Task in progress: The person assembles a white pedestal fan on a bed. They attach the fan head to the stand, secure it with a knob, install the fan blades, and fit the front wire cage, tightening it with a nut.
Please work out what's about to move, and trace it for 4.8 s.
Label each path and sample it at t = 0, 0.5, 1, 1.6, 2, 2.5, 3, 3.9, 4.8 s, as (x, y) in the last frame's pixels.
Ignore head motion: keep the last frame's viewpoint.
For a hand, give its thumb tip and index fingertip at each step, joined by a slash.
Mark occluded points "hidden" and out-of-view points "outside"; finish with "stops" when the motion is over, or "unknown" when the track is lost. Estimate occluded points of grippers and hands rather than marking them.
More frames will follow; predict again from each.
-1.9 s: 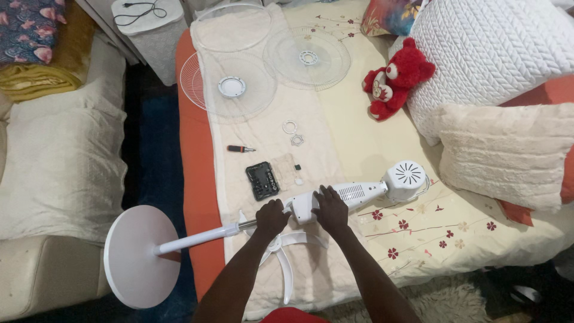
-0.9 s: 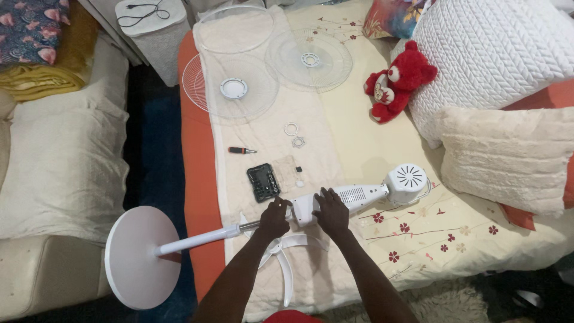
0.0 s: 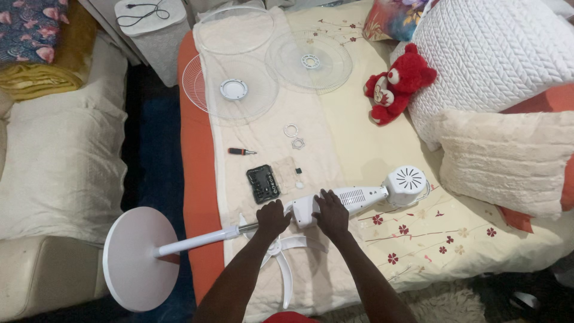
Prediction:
left hand: (291, 214)/(281, 205) (288, 215)/(290, 207) (290, 217)/(288, 211) (294, 218)/(288, 211) (290, 216)/(288, 211) (290, 215)/(292, 211) (293, 217)/(287, 212) (291, 216)/(291, 215) (295, 217)/(295, 216)

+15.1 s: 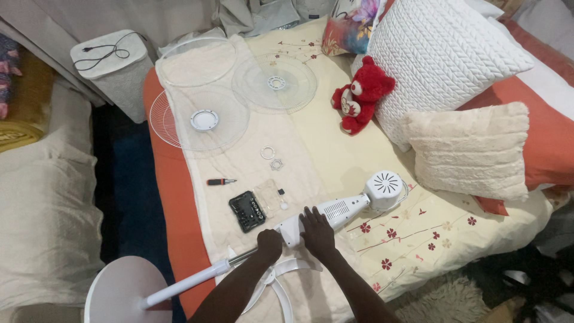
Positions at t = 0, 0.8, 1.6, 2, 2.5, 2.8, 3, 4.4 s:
white pedestal fan (stand and motor): (290, 231) (290, 231) (288, 231) (290, 232) (292, 230) (291, 233) (292, 234) (250, 267)
left hand: (279, 239)/(278, 239) (281, 237)/(281, 237) (280, 243)/(276, 244) (278, 242)/(275, 240) (264, 252)/(259, 240) (267, 247)/(267, 242) (270, 248)/(268, 241) (228, 296)/(228, 283)
right hand: (301, 236)/(302, 215) (301, 237)/(301, 215) (300, 237)/(300, 214) (302, 237)/(301, 215) (305, 232)/(305, 215) (350, 222)/(350, 221) (358, 212)/(351, 214) (328, 208)/(307, 197)

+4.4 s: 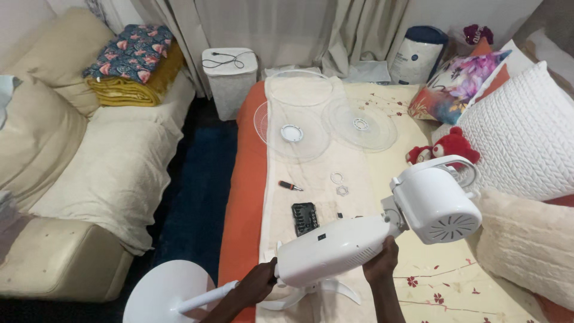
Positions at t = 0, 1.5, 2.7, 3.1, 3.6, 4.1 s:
white pedestal fan (stand and motor): (305, 260) (158, 270) (121, 194) (120, 195) (115, 188) (99, 174)
left hand: (275, 279)/(279, 268) (117, 285)/(124, 275) (93, 148)/(106, 149) (99, 146)/(107, 148) (99, 140)/(109, 139) (104, 133)/(107, 132)
right hand: (396, 235)/(375, 221) (171, 246)/(177, 233) (164, 211)/(179, 205) (162, 207)/(179, 203) (154, 187)/(166, 186) (130, 170)/(144, 174)

